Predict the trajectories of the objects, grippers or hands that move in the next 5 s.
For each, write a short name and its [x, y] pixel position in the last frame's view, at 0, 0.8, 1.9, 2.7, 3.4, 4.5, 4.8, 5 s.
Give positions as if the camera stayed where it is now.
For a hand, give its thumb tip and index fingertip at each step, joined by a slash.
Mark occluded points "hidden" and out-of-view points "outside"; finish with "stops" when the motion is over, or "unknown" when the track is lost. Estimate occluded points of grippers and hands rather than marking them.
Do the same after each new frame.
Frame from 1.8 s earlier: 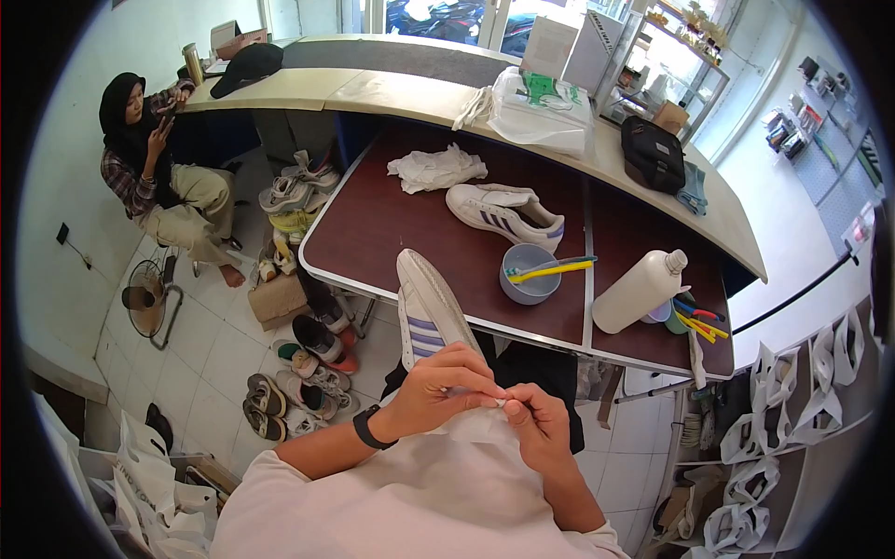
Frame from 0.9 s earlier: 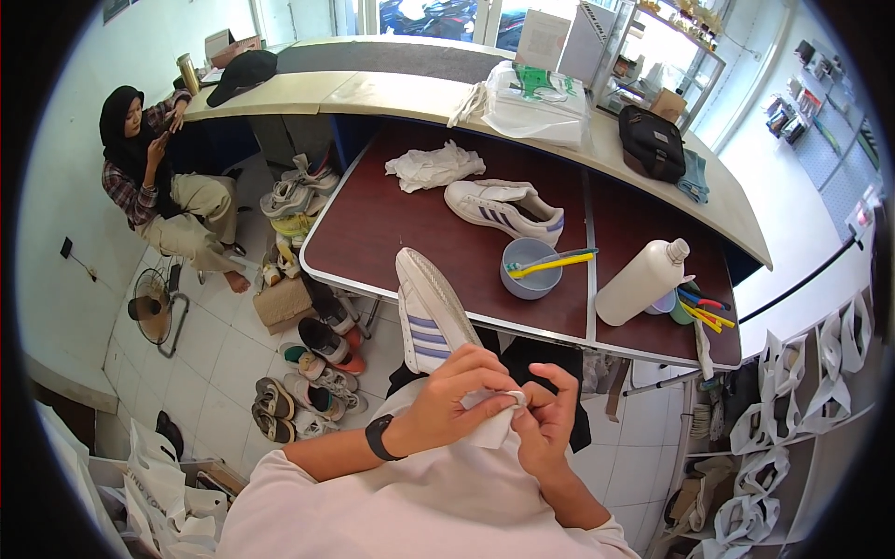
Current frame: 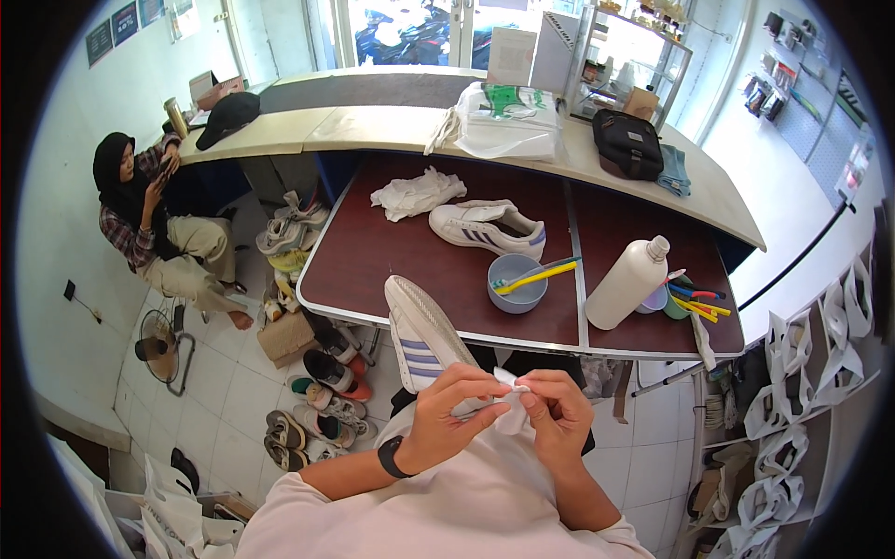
white tissue: [510, 402] [502, 426] [487, 427] [491, 433] [506, 435] [555, 405] [615, 387] [614, 388]
left hand: [502, 408]/[503, 390] [501, 393]/[504, 387] [485, 413]/[493, 401] [476, 437]/[482, 432] [493, 418]/[497, 408] [547, 364]/[546, 335] [610, 299]/[606, 229] [630, 304]/[614, 235]
right hand: [524, 396]/[524, 386] [525, 396]/[515, 392] [497, 405]/[500, 403] [487, 428]/[480, 416] [501, 413]/[506, 409] [567, 368]/[568, 364] [638, 352]/[638, 349] [638, 351]/[637, 348]

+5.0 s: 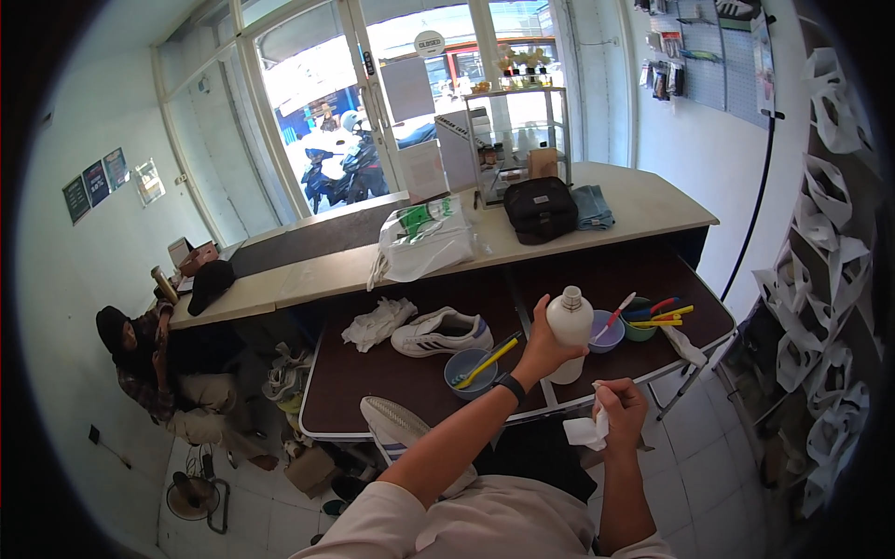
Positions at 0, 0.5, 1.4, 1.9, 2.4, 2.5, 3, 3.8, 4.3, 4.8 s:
white sneaker with blue stripes: [406, 435] [406, 435] [406, 435] [406, 435] [406, 435] [406, 435] [406, 435] [420, 443] [413, 449] [392, 472]
white tissue: [587, 430] [627, 415] [592, 411] [575, 414] [600, 406] [611, 405] [622, 404] [554, 448] [525, 480] [496, 495]
large white plastic bottle: [568, 330] [590, 358] [549, 323] [544, 318] [551, 336] [563, 347] [572, 338] [566, 341] stops
left hand: [587, 350]/[551, 296] [591, 392]/[586, 324] [564, 353]/[616, 321] [559, 341]/[606, 326] [555, 365]/[593, 321] [570, 376]/[596, 324] [593, 356]/[561, 310] [401, 398]/[356, 381] [377, 412]/[378, 381] [357, 435]/[378, 402]
right hand: [598, 390]/[597, 387] [643, 383]/[646, 376] [618, 393]/[622, 385] [607, 392]/[610, 382] [621, 377]/[623, 369] [629, 371]/[630, 362] [635, 372]/[634, 359] [561, 403]/[555, 391] [518, 442]/[513, 433] [479, 490]/[475, 479]

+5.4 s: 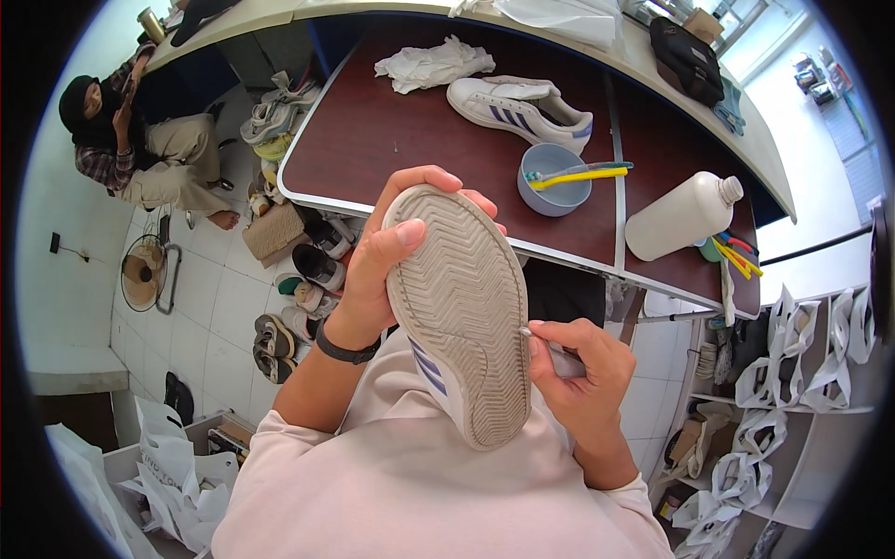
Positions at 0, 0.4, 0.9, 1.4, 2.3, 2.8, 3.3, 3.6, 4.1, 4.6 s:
white sneaker with blue stripes: [461, 316] [464, 321] [476, 326] [483, 324] [480, 324] [489, 329] [489, 331] [481, 329] [483, 328] [475, 323]
white tissue: [556, 370] [552, 362] [606, 319] [539, 380] [559, 373] [616, 335] [543, 393] [547, 357] [573, 354] [612, 318]
left hand: [414, 231]/[454, 180] [426, 237]/[461, 189] [452, 235]/[483, 197] [455, 238]/[484, 194] [452, 235]/[481, 190] [475, 233]/[499, 201] [475, 248]/[493, 204] [458, 243]/[485, 201] [459, 240]/[488, 199] [431, 218]/[478, 188]

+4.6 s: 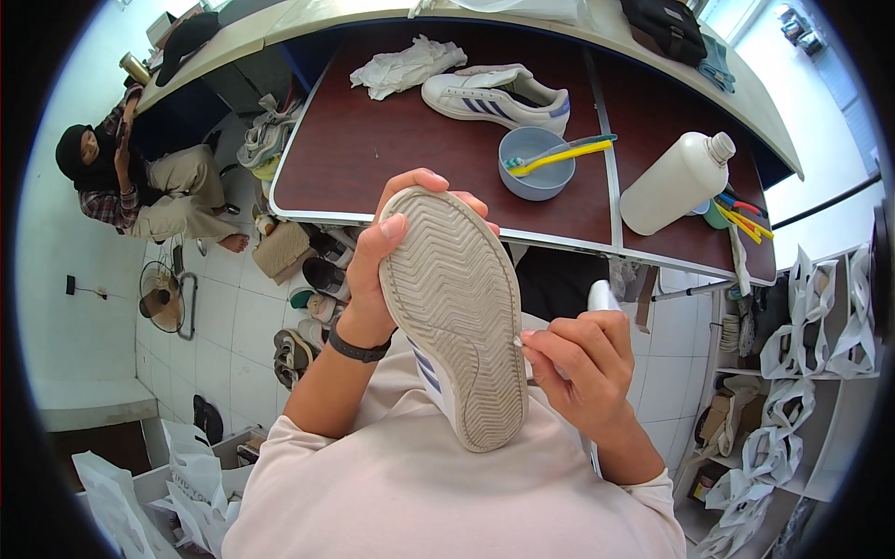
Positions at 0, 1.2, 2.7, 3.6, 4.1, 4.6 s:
white tissue: [601, 299] [605, 286] [596, 322] [572, 369] [562, 380] [603, 318]
left hand: [390, 219]/[440, 182] [426, 223]/[464, 191] [412, 228]/[447, 190] [420, 229]/[453, 190] [400, 225]/[441, 186] [421, 222]/[461, 194]
right hand: [527, 349]/[535, 339] [537, 345]/[532, 337] [533, 352]/[534, 346] [535, 358]/[545, 349] [535, 361]/[540, 355] [539, 366]/[531, 357]

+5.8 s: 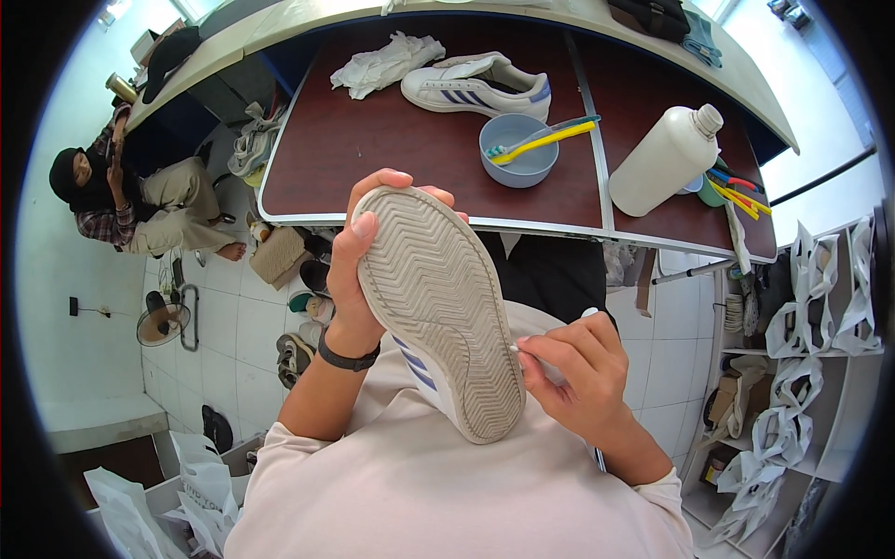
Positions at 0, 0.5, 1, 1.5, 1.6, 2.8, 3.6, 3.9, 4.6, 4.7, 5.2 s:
white tissue: [554, 370] [597, 317] [580, 332] [570, 363] [580, 358] [584, 320] [562, 377] [562, 378] [575, 350] [570, 355] [580, 329]
left hand: [358, 219]/[406, 178] [370, 220]/[415, 183] [379, 228]/[422, 189] [360, 228]/[403, 185] [355, 228]/[400, 185] [404, 223]/[433, 185] [367, 230]/[405, 185] [361, 228]/[403, 184] [376, 227]/[409, 183] [380, 227]/[411, 184] [398, 234]/[415, 191]
right hand: [527, 353]/[530, 347] [523, 357]/[519, 348] [510, 381]/[506, 373] [530, 352]/[540, 342] [541, 345]/[552, 337] [525, 374]/[515, 367] [520, 371]/[528, 360] [537, 365]/[539, 354] [530, 358]/[524, 350] [530, 360]/[523, 351] [520, 375]/[515, 370]

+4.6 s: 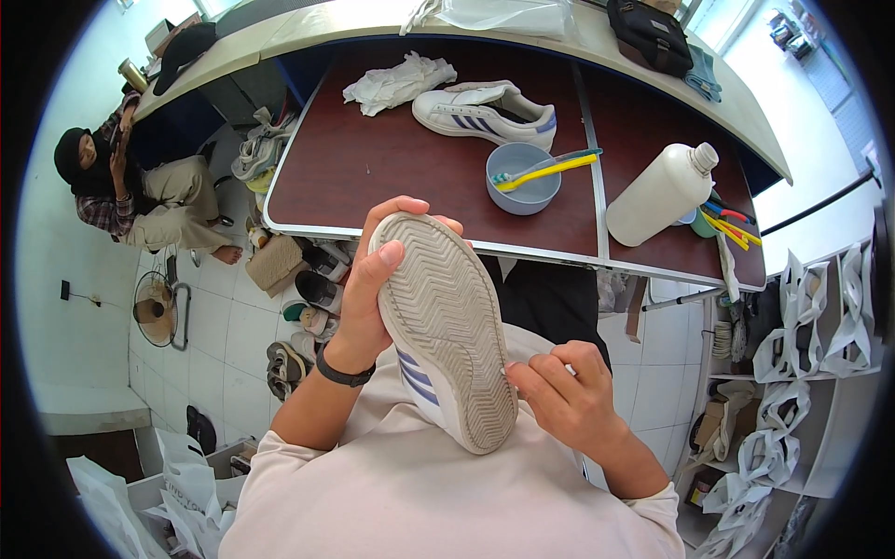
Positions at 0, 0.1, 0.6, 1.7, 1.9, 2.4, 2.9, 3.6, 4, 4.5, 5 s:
white sneaker with blue stripes: [446, 331] [447, 333] [445, 337] [430, 337] [434, 333] [440, 327] [443, 333] [428, 342] [428, 338] [434, 329] [441, 327]
white tissue: [569, 370] [564, 375] [575, 351] [561, 391] [542, 364] [570, 336] [581, 334] [556, 372] [549, 396] [540, 366] [576, 339]
left hand: [391, 245]/[422, 205] [394, 246]/[423, 206] [411, 254]/[427, 213] [360, 258]/[398, 211] [363, 250]/[402, 205] [385, 240]/[414, 201] [406, 240]/[429, 210] [373, 269]/[397, 222] [360, 259]/[392, 214] [364, 253]/[411, 203] [391, 254]/[423, 204]
right hand: [526, 377]/[521, 369] [526, 379]/[520, 370] [516, 393]/[511, 388] [535, 378]/[542, 370] [518, 387]/[520, 380] [529, 374]/[518, 365] [522, 384]/[515, 376] [488, 409]/[489, 404] [511, 394]/[519, 383] [513, 389]/[520, 383] [520, 381]/[515, 373]

